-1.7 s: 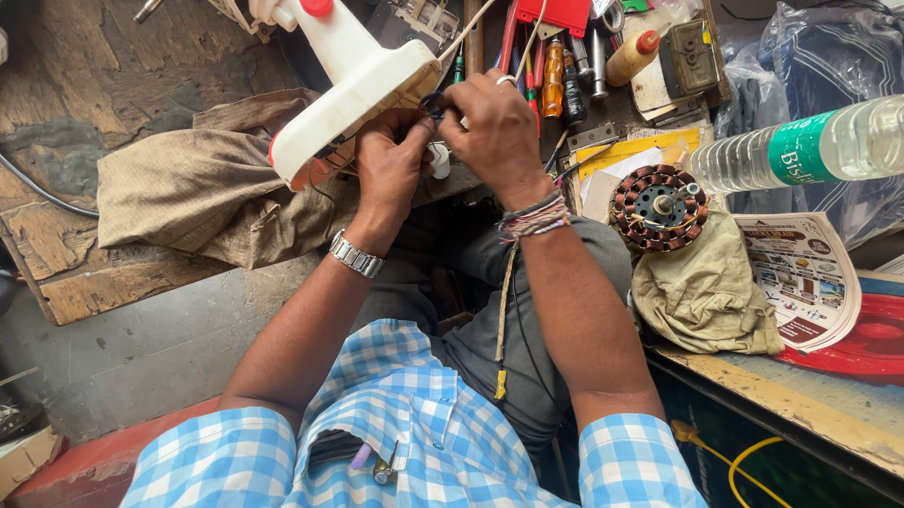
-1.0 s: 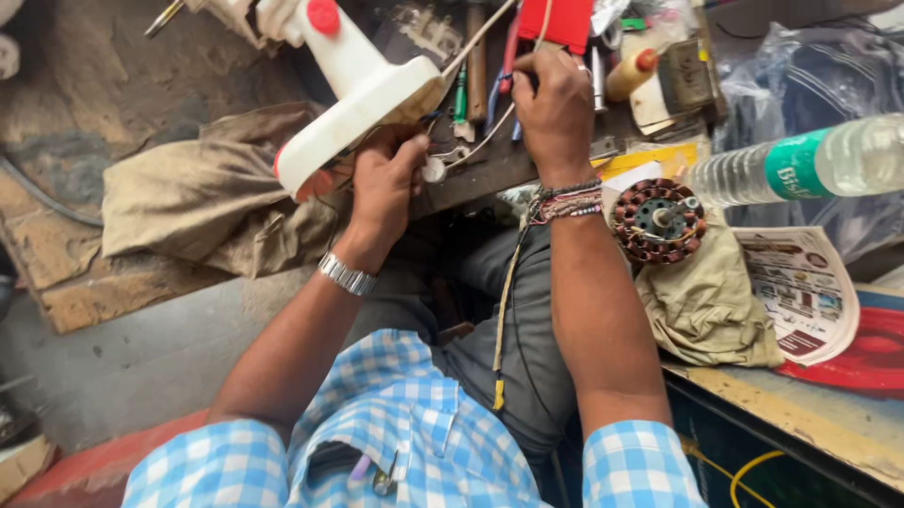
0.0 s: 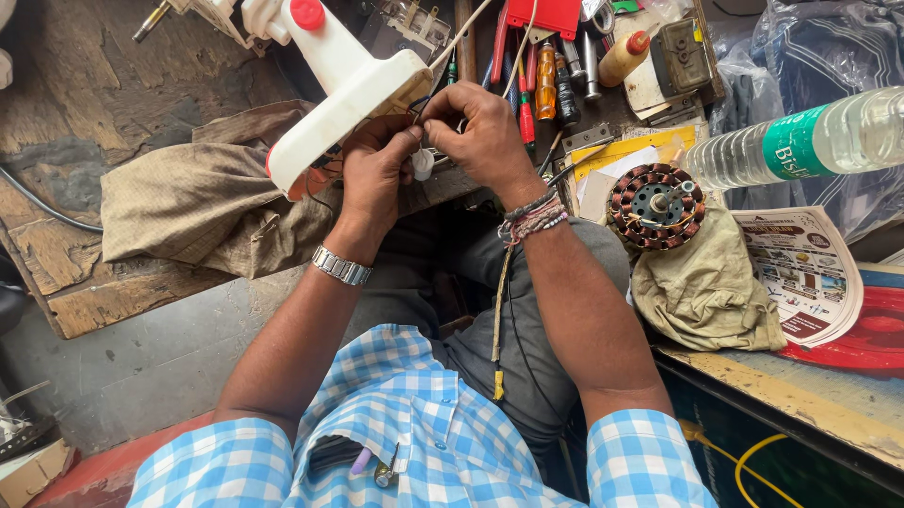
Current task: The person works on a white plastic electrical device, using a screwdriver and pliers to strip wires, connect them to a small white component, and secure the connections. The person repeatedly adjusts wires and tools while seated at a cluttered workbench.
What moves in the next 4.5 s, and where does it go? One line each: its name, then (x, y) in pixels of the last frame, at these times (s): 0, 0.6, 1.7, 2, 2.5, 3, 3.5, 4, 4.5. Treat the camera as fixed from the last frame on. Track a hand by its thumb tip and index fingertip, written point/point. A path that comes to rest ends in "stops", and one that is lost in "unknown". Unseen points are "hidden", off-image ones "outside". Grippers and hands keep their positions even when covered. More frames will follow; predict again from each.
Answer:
small white cylindrical capacitor: (421, 164) (416, 166) (422, 164) (430, 170) (438, 157) (427, 165) (430, 155) (423, 167) (426, 172)
blue-handled cutting pliers: (499, 85) (499, 85) (499, 85) (429, 103) (436, 92) (496, 91) stops
left hand: (417, 130)/(421, 127) (411, 125)/(419, 128) (420, 131)/(421, 135) (423, 128)/(428, 130) (422, 123)/(427, 122) (424, 130)/(431, 127) (400, 129)/(411, 125) (408, 121)/(414, 120) (405, 115)/(411, 121)
right hand: (429, 120)/(430, 116) (424, 120)/(424, 111) (446, 121)/(446, 114) (440, 101)/(445, 96) (452, 79)/(455, 78) (451, 122)/(450, 100) (428, 125)/(425, 123) (422, 130)/(417, 140) (418, 141)/(419, 156)

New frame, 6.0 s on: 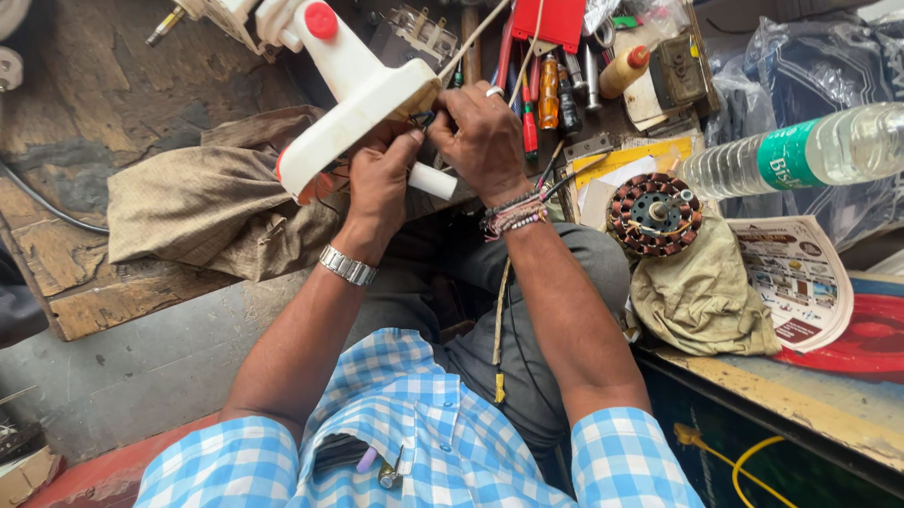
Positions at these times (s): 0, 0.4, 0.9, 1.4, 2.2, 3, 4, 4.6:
small white cylindrical capacitor: (432, 181) (434, 189) (430, 180) (435, 184) (416, 197) (413, 200) (411, 194) (407, 189)
blue-handled cutting pliers: (428, 119) (462, 112) (502, 103) (502, 103) (502, 103) (502, 103) (415, 138) (493, 97)
left hand: (416, 135)/(419, 135) (422, 152)/(426, 158) (407, 136)/(408, 133) (418, 169)/(408, 147) (396, 121)/(403, 122) (385, 143)/(388, 153) (409, 161)/(407, 150) (392, 178)/(388, 172)
right hand: (444, 111)/(446, 106) (474, 120)/(471, 105) (433, 130)/(435, 118) (429, 146)/(444, 158) (401, 165)/(421, 181) (433, 193)/(446, 190) (422, 135)/(426, 129) (491, 107)/(488, 90)

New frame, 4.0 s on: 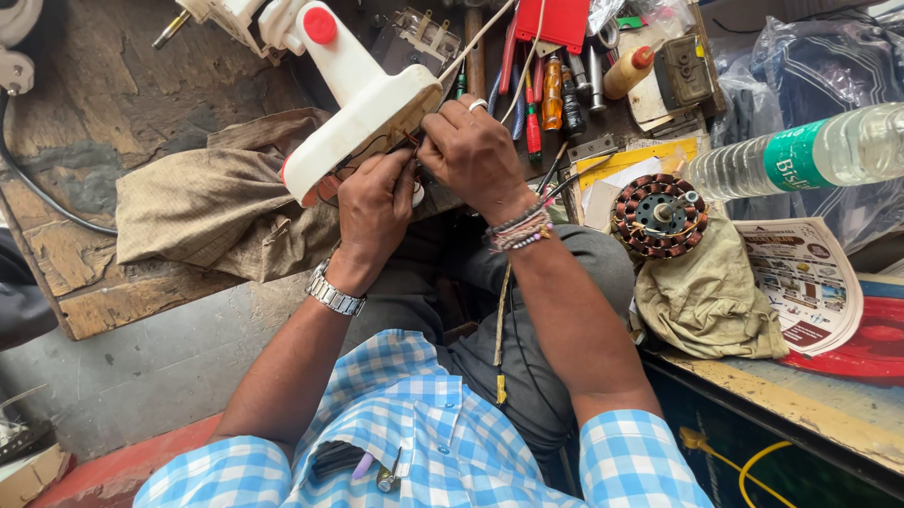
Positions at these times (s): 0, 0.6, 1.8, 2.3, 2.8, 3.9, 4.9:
white plastic table fan: (360, 119) (365, 112) (413, 77) (413, 77) (413, 77) (417, 76) (360, 115)
small white cylindrical capacitor: (417, 195) (413, 189) (418, 214) (394, 217) (413, 189) (588, 79) (522, 150)
blue-handled cutting pliers: (421, 138) (499, 98) (497, 89) (517, 97) stops
left hand: (414, 162)/(413, 150) (398, 178)/(394, 173) (409, 193)/(416, 195) (367, 219)/(383, 208) (368, 174)/(378, 171) (389, 154)/(373, 98) (409, 156)/(402, 140)
right hand: (428, 136)/(432, 130) (498, 109)/(495, 92) (515, 61)/(514, 56) (516, 108)/(521, 90) (449, 190)/(426, 149) (552, 93)/(579, 71) (518, 123)/(531, 105)

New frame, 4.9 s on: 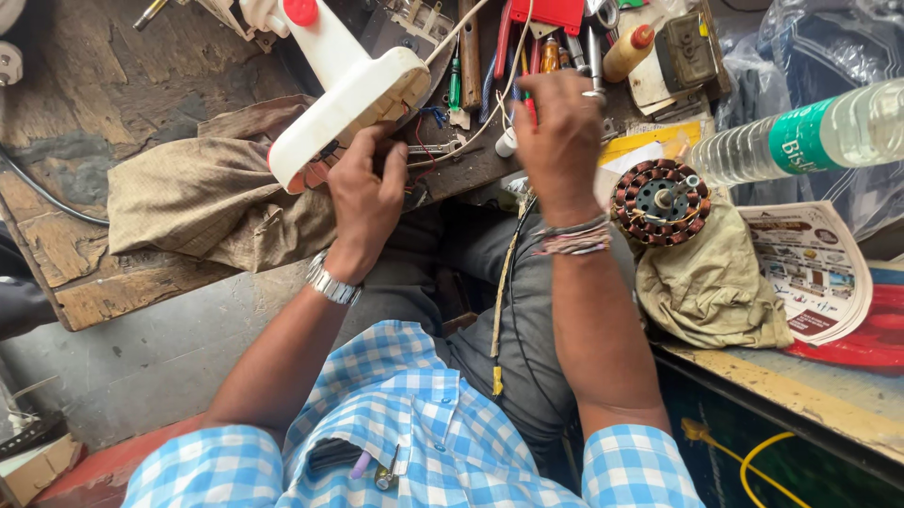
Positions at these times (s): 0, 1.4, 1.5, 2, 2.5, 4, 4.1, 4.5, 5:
white plastic table fan: (347, 104) (341, 104) (339, 102) (344, 108) (346, 82) (382, 112) stops
test probe with thin black lead: (548, 156) (548, 156) (548, 156) (548, 156) hidden hidden hidden (555, 193) (652, 300)
left hand: (399, 145)/(392, 129) (361, 126)/(367, 129) (369, 130)/(377, 140) (390, 134)/(395, 142) (395, 119)/(397, 131) (550, 242)/(555, 233) (544, 234)/(548, 229) (506, 173)/(532, 185) (545, 276)/(553, 264)
right hand: (513, 107)/(525, 87) (547, 1)/(550, 12) (539, 9)/(551, 30) (427, 124)/(419, 102) (422, 86)/(422, 76) outside outside outside unknown

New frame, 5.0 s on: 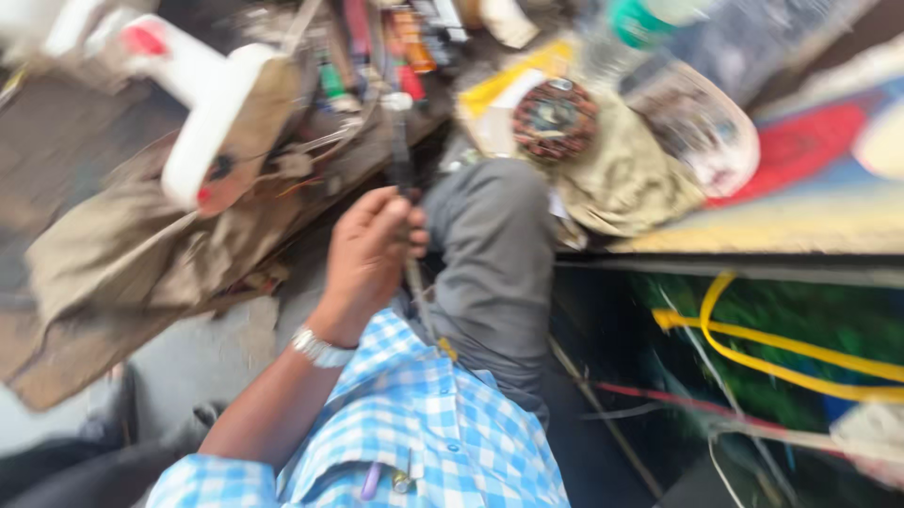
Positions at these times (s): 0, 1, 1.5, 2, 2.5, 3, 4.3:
test probe with thin black lead: (401, 162) (235, 185) (239, 175) (233, 173) (233, 177) (241, 176) (242, 170)
test probe with cream-sleeved lead: hidden (382, 124) (322, 145) (330, 133) (335, 129) (340, 128) (347, 131)
left hand: (391, 209)/(400, 198) (260, 233)/(270, 220) (273, 218)/(279, 207) stops

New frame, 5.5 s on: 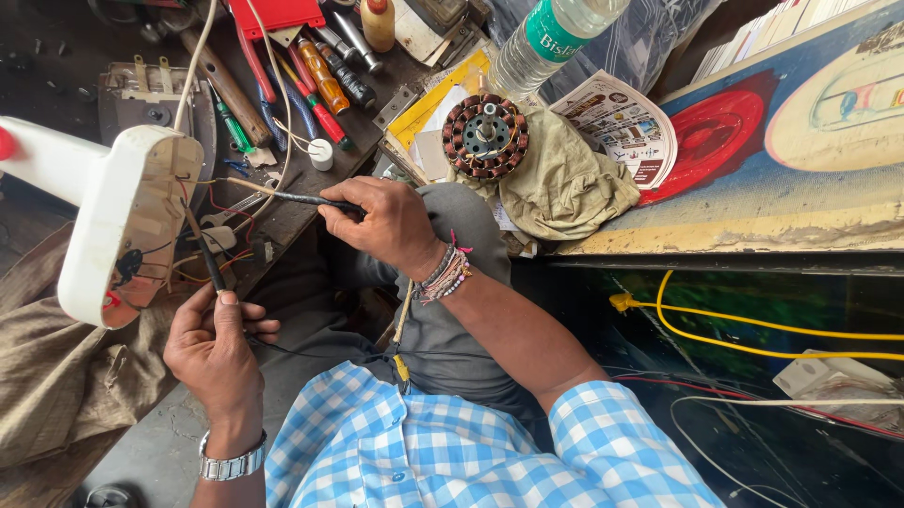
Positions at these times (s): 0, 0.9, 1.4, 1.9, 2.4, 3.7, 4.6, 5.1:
test probe with thin black lead: (208, 257) (210, 253) (210, 252) (248, 270) (272, 247) (224, 329) (212, 328) (206, 334)
test probe with cream-sleeved lead: (304, 199) (305, 198) (303, 197) (320, 185) (337, 172) (349, 191) (335, 217) (247, 265)
left hand: (228, 294)/(225, 281) (231, 292)/(228, 279) (230, 290)/(229, 278) (257, 302)/(264, 288) (275, 298)/(280, 286) (252, 354)/(265, 350) (232, 345)/(246, 343) (226, 347)/(239, 349)
right hand: (322, 212)/(327, 197) (325, 213)/(329, 196) (324, 213)/(328, 196) (348, 191)/(340, 175) (348, 197)/(346, 193) (373, 216)/(383, 208) (358, 235)/(362, 224) (276, 275)/(274, 260)

